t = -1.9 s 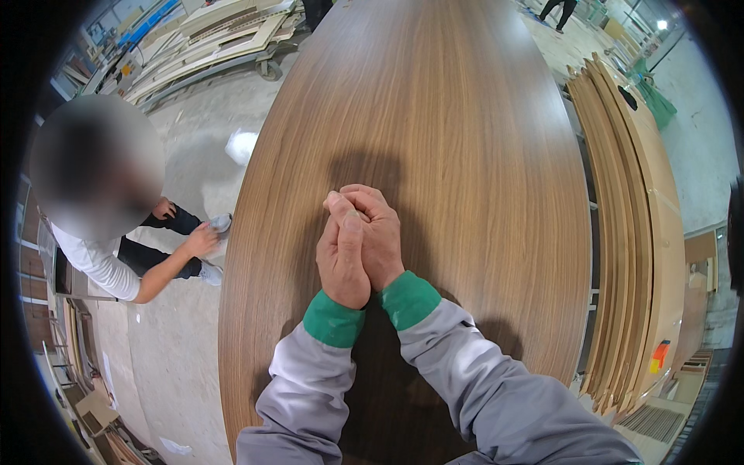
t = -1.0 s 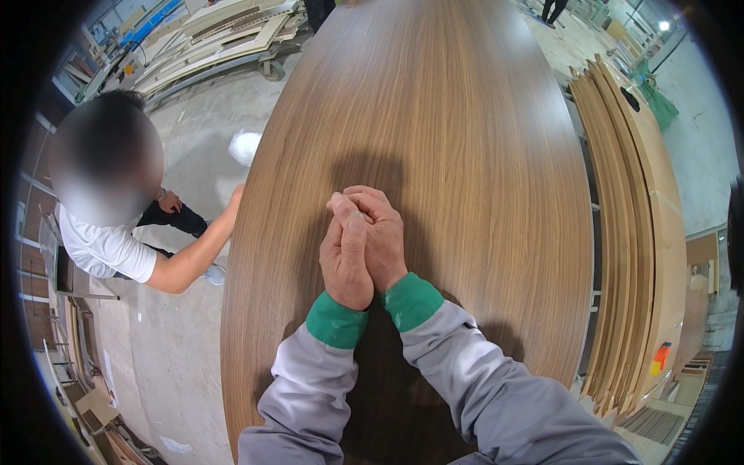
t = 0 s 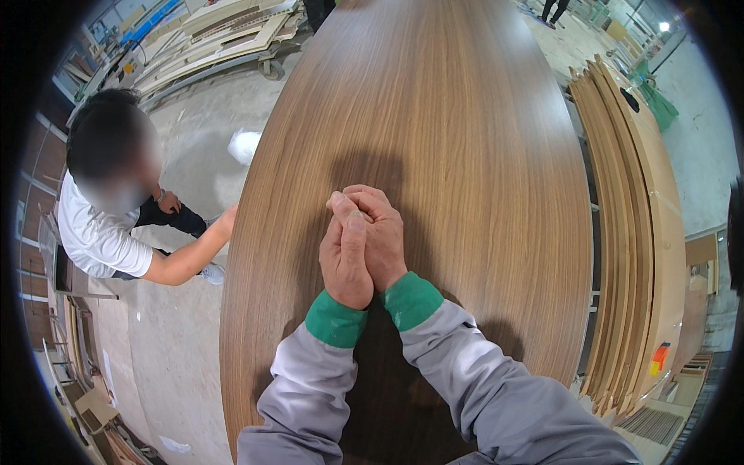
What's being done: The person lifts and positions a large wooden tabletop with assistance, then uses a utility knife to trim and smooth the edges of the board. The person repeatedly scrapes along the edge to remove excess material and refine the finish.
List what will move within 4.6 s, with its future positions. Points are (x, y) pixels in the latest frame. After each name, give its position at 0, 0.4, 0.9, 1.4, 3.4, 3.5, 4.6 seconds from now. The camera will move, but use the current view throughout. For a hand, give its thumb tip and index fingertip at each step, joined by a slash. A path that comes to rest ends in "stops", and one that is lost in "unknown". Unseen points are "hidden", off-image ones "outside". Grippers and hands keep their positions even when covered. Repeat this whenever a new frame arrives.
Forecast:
left hand: (351, 218)/(370, 206) (349, 217)/(371, 204) (349, 216)/(371, 204) (349, 216)/(370, 205) (351, 228)/(374, 222) (352, 228)/(375, 221) (326, 232)/(341, 204)
right hand: (339, 201)/(337, 204) (338, 201)/(337, 203) (338, 200)/(337, 204) (338, 200)/(336, 204) (339, 211)/(339, 212) (339, 211)/(340, 212) (320, 201)/(327, 191)

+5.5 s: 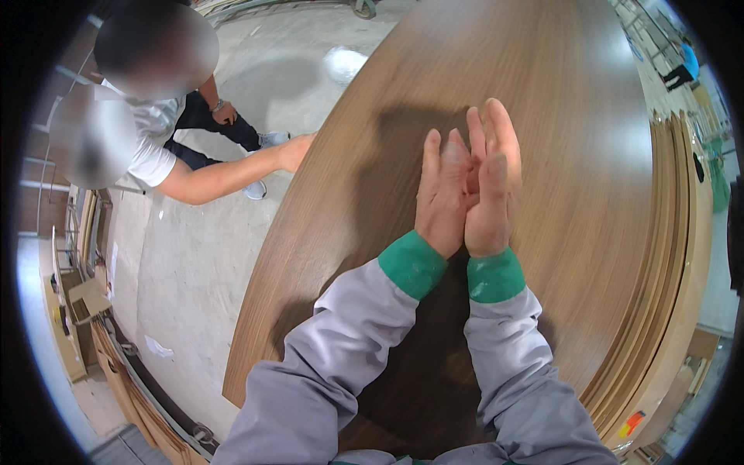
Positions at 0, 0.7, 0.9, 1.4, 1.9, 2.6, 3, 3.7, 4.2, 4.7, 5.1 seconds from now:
left hand: (443, 145)/(472, 137) (492, 136)/(485, 116) (499, 136)/(498, 126) (479, 150)/(464, 130) (464, 178)/(436, 129) (306, 235)/(341, 246) (338, 151)/(373, 161) (358, 112)/(387, 119) (324, 174)/(351, 184) (320, 182)/(337, 197) (290, 226)/(313, 188)
right hand: (489, 154)/(489, 109) (534, 146)/(529, 132) (551, 171)/(541, 155) (533, 157)/(515, 137) (492, 157)/(506, 134) (475, 126)/(529, 139) (479, 130)/(533, 143) (471, 127)/(528, 144) (472, 128)/(529, 146) (481, 126)/(532, 142) (477, 122)/(531, 139)

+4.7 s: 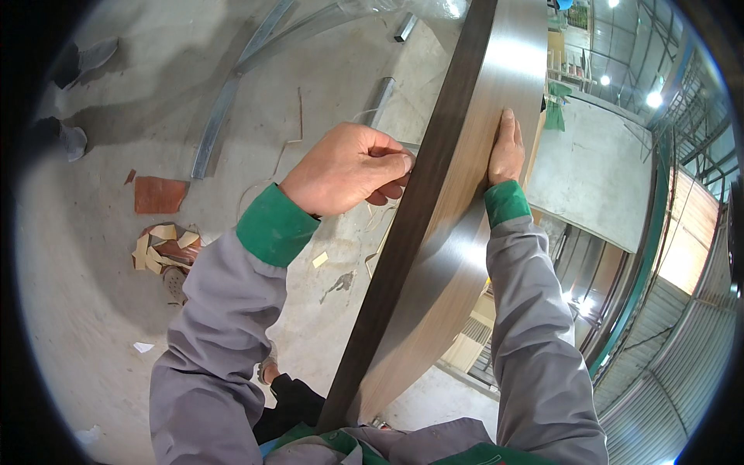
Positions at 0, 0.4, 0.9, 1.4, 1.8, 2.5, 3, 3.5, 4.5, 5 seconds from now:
large brown wood-grain tabletop: (494, 122) (494, 122) (494, 122) (494, 122) (494, 122) (512, 107) (513, 116) (513, 121) (475, 162) (502, 136)
left hand: (413, 158)/(407, 168) (435, 240)/(408, 169) (470, 236)/(437, 131) (404, 266)/(363, 205) (370, 358)/(322, 326) (382, 281)/(339, 283) (381, 279)/(329, 283) (379, 281)/(331, 284) (371, 273)/(313, 275) (375, 279)/(323, 284)
right hand: (508, 113)/(510, 118) (509, 110)/(512, 117) (504, 109)/(513, 119) (493, 106)/(504, 119) (376, 283)/(424, 232) (467, 283)/(458, 287) stops

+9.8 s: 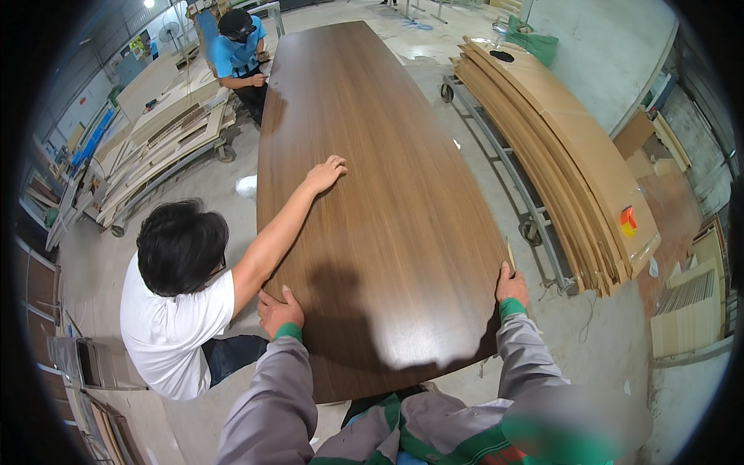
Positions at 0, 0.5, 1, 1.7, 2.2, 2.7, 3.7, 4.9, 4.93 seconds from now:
large brown wood-grain tabletop: (363, 157) (345, 150) (345, 152) (345, 161) (345, 158) (348, 157) (351, 155) (354, 163) (354, 163)

